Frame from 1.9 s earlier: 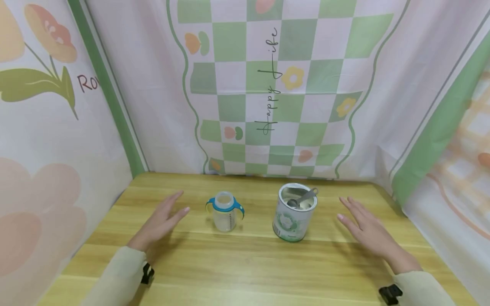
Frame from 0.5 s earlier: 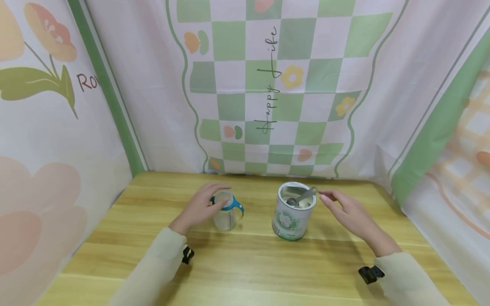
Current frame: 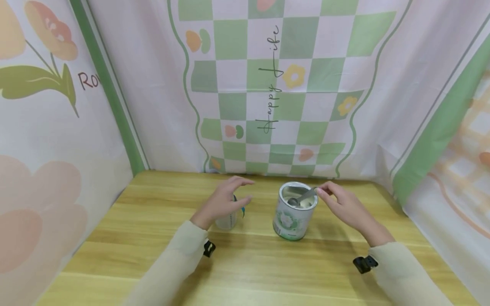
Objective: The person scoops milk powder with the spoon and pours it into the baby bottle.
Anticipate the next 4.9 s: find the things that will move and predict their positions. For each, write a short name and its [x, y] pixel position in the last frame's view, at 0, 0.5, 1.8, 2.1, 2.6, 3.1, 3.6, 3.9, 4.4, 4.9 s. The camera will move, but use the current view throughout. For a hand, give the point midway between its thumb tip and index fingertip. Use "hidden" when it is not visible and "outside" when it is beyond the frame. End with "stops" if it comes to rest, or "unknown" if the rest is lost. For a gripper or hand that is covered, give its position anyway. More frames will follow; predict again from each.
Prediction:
metal measuring spoon: [302, 197] [302, 197] [302, 197] [301, 197] [297, 198] [294, 200] [292, 201] [295, 200] [299, 198] [302, 195]
left hand: [264, 191] [286, 193] [305, 199] stops
right hand: [326, 191] [326, 190] [319, 193] [318, 192] [314, 193] [307, 198] [304, 198] [310, 197] [319, 193] [325, 192]

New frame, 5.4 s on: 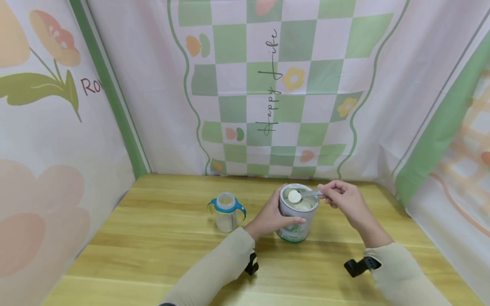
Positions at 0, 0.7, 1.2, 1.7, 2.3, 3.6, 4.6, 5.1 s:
metal measuring spoon: [305, 195] [304, 190] [300, 187] [293, 184] [274, 183] [240, 187] [234, 195] [233, 198]
left hand: [307, 200] [307, 199] [301, 196] [290, 189] [268, 182] [241, 201] stops
right hand: [330, 189] [329, 185] [325, 183] [318, 180] [299, 179] [262, 184] [256, 193] [252, 198]

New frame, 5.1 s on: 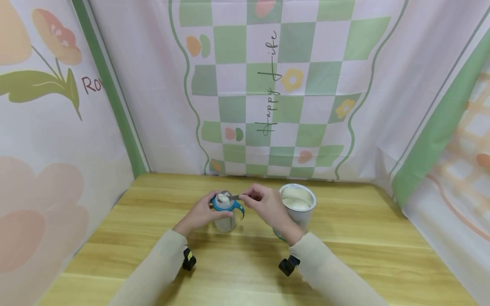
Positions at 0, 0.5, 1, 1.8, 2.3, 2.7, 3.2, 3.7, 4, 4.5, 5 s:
metal measuring spoon: [232, 197] [232, 198] [232, 199] [232, 199] [233, 198] [234, 194] [245, 189] [263, 184] [275, 182] [289, 183] [300, 184]
left hand: [239, 202] [239, 201] [239, 202] [239, 201] [239, 201] [238, 201] [239, 202] [239, 201] [240, 202] [245, 195] [255, 191]
right hand: [251, 198] [250, 201] [250, 205] [251, 207] [252, 205] [254, 197] [266, 189] [287, 183] [299, 182] [312, 182] [323, 185]

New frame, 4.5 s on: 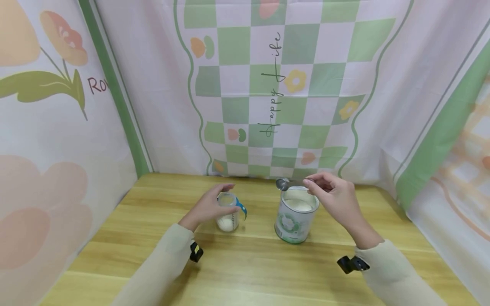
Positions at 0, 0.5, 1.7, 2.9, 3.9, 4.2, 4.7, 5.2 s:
metal measuring spoon: [292, 184] [303, 185] [304, 199] [299, 203] [300, 201] [300, 200] [304, 195] [310, 198]
left hand: [247, 196] [258, 192] [296, 198] [308, 198] stops
right hand: [315, 183] [326, 186] [321, 196] [313, 203] [317, 195] [321, 192] [329, 188] [336, 192]

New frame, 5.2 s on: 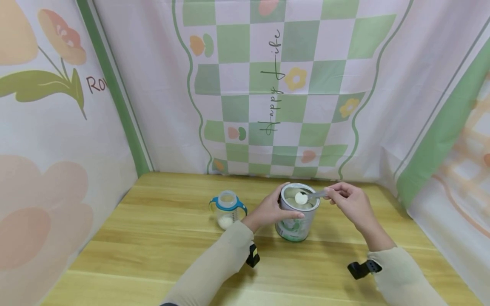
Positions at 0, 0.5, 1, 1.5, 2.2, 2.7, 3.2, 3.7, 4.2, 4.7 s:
metal measuring spoon: [311, 196] [310, 196] [308, 192] [307, 189] [297, 184] [281, 184] [264, 183] [250, 184] [241, 186] [236, 188]
left hand: [309, 197] [307, 197] [306, 196] [303, 194] [289, 189] [275, 186] [256, 187] [241, 195] [242, 200] [241, 199]
right hand: [336, 190] [336, 189] [334, 185] [332, 183] [322, 178] [305, 177] [287, 176] [273, 177] [263, 178] [257, 182]

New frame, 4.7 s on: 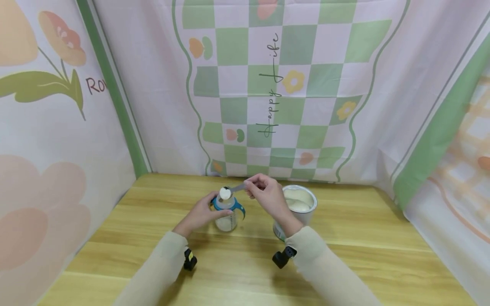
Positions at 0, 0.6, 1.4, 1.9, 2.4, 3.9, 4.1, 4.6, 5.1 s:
metal measuring spoon: [234, 190] [232, 195] [232, 198] [233, 201] [233, 201] [234, 198] [234, 198] [240, 191] [255, 188]
right hand: [255, 183] [249, 190] [247, 199] [248, 205] [250, 207] [250, 201] [251, 200] [259, 190] [277, 183]

